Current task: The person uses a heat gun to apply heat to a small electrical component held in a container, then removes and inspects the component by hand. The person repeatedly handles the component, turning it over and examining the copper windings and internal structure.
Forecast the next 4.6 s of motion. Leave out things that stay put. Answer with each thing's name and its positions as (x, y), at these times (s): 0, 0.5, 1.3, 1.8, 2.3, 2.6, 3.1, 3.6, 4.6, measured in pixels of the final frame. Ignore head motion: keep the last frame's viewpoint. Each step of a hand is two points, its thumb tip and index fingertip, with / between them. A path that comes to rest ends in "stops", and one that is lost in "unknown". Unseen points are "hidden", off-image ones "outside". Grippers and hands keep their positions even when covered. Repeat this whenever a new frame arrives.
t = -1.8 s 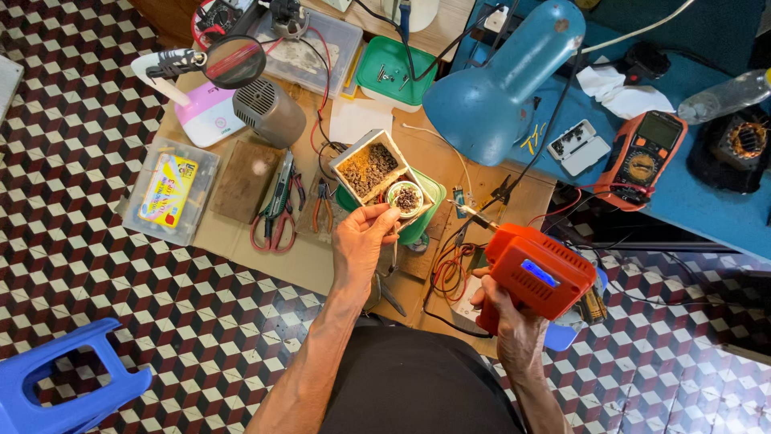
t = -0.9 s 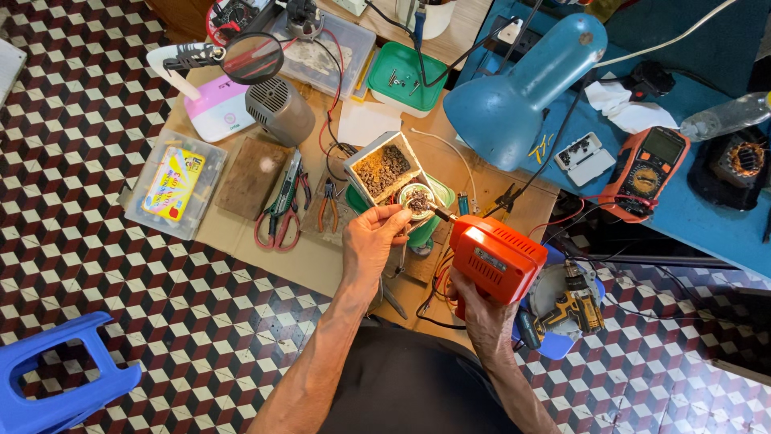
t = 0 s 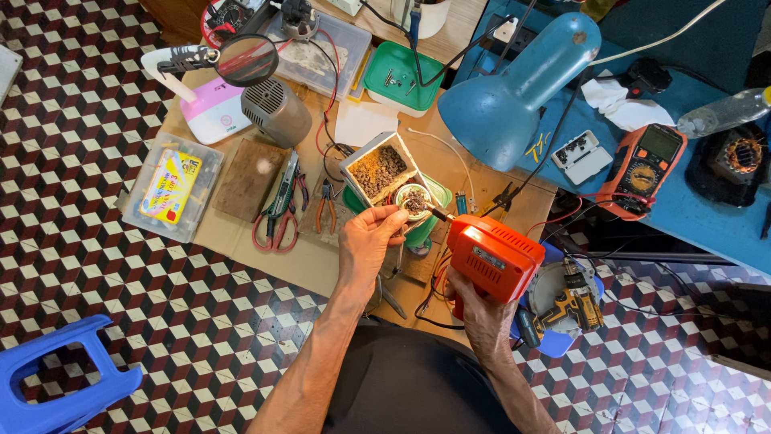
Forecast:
orange soldering gun: (493, 260) (494, 259) (493, 260) (494, 260) (492, 259) (494, 259) (493, 258) (496, 259) (534, 280)
right hand: (453, 274)/(460, 261) (454, 274)/(462, 262) (455, 273)/(463, 260) (456, 274)/(462, 261) (455, 271)/(463, 258) (455, 273)/(461, 263) (455, 272)/(463, 260) (455, 273)/(459, 266) (490, 286)/(491, 276)

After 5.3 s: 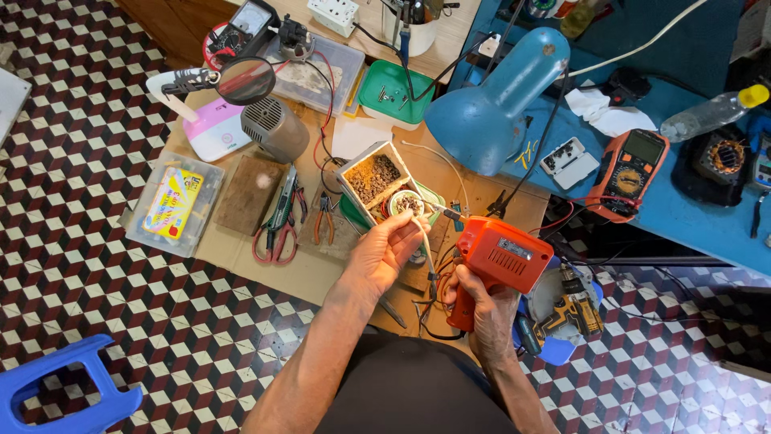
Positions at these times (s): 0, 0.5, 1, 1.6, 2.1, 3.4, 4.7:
short grey-white cable: (428, 250) (434, 246) (435, 245) (434, 246) (433, 246) (431, 246) (408, 255)
left hand: (404, 213)/(414, 211) (407, 211)/(418, 209) (407, 209)/(416, 208) (407, 209)/(417, 208) (409, 210)/(418, 211) (408, 213)/(418, 212) (395, 221)/(395, 223)

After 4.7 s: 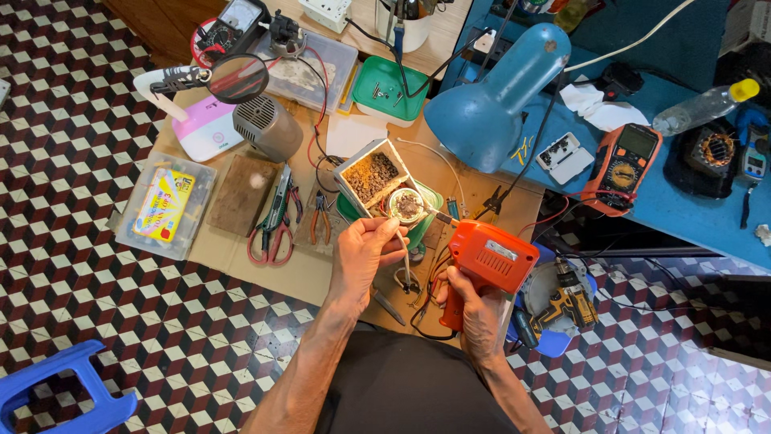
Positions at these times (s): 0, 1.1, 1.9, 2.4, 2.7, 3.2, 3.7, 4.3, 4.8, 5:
orange soldering gun: (490, 258) (495, 307) stops
short grey-white cable: (405, 254) (409, 270) (384, 283) (393, 289) stops
left hand: (391, 221)/(390, 223) (414, 248)/(408, 240) (396, 234)/(402, 228) (404, 231)/(407, 225) (407, 234)/(408, 226) (406, 237)/(412, 229) (405, 235)/(414, 234) (404, 234)/(412, 237) (402, 227)/(404, 226) (404, 225)/(406, 226)
right hand: (451, 269)/(453, 258) (471, 302)/(465, 306) (433, 229)/(432, 214) (428, 226)/(432, 209) (431, 226)/(433, 209) (433, 229)/(431, 212) (435, 226)/(431, 213) (420, 234)/(425, 223) (414, 233)/(409, 233) (411, 240)/(418, 231)

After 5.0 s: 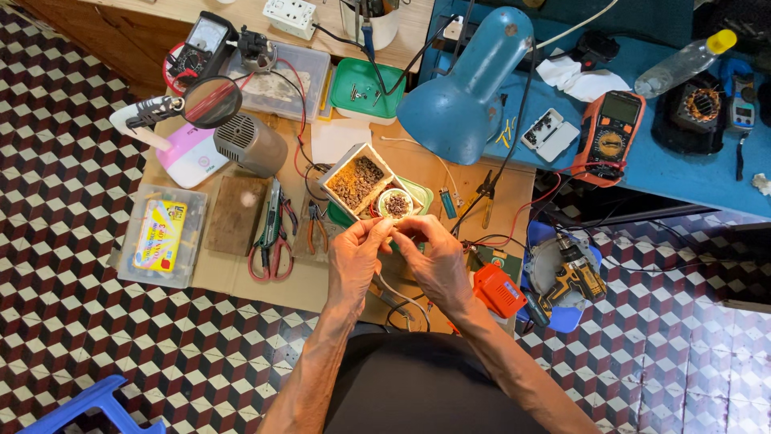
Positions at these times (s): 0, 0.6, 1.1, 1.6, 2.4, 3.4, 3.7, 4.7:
orange soldering gun: (498, 291) (498, 291) (498, 291) (498, 291) (498, 291) (498, 291) (498, 291) (481, 292)
left hand: (387, 221)/(391, 222) (386, 221)/(390, 221) (385, 221)/(388, 220) (384, 217)/(387, 218) (385, 216)/(388, 218) (386, 219)/(390, 222) (384, 219)/(389, 219) (372, 239)/(370, 230)
right hand: (395, 236)/(401, 226) (403, 237)/(406, 221) (398, 229)/(401, 225) (393, 229)/(398, 220) (395, 227)/(398, 217) (396, 229)/(399, 220) (394, 229)/(397, 220) (466, 314)/(463, 326)

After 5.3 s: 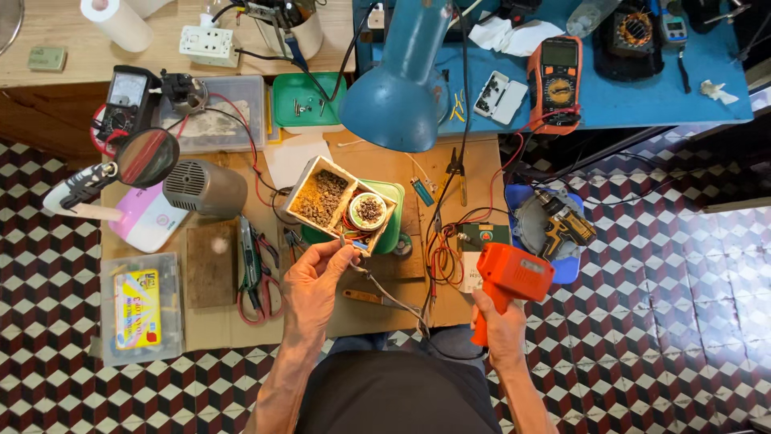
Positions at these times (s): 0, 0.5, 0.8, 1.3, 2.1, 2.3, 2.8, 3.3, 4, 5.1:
orange soldering gun: (512, 275) (448, 255) (440, 252) (438, 254) (446, 264) (442, 266) stops
left hand: (347, 251)/(349, 244) (335, 236)/(340, 234) (337, 238)/(342, 235) (342, 236)/(346, 233) (349, 237)/(351, 230) stops
right hand: (476, 290)/(477, 293) (421, 274)/(420, 265) (416, 271)/(415, 266) (413, 272)/(414, 267) (419, 281)/(418, 269) (415, 285)/(417, 271) (412, 285)/(414, 273) (410, 287)/(414, 271) (411, 287)/(415, 275) (412, 286)/(419, 270)

